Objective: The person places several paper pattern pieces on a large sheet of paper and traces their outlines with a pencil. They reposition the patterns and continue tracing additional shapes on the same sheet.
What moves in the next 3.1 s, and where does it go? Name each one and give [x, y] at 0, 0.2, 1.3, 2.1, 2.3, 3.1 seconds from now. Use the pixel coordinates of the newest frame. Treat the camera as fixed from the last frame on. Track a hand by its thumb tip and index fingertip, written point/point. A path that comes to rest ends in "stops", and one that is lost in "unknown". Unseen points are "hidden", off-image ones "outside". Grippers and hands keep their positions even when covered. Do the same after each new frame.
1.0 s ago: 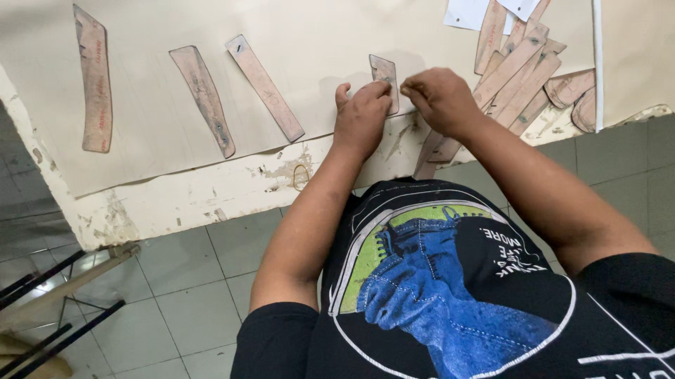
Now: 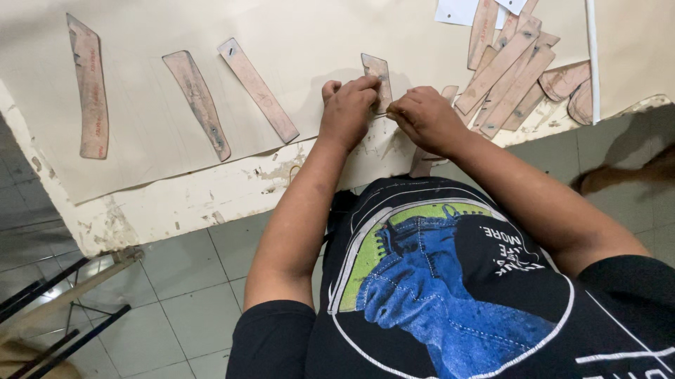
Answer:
short pink pattern piece with slanted end: [378, 81] [378, 81] [378, 81] [378, 81] [378, 81] [406, 73]
small thin pencil: [386, 115] [380, 115] [385, 77] hidden hidden hidden
left hand: [365, 102]/[376, 106] [371, 105]/[375, 108] [371, 107]/[373, 111] [381, 111]/[375, 101] [393, 113]/[373, 89] [396, 98]/[387, 84]
right hand: [390, 119]/[392, 114] [382, 120]/[384, 115] [390, 77]/[392, 72] [407, 79]/[403, 73] [427, 131]/[423, 100] [419, 103]/[421, 76]

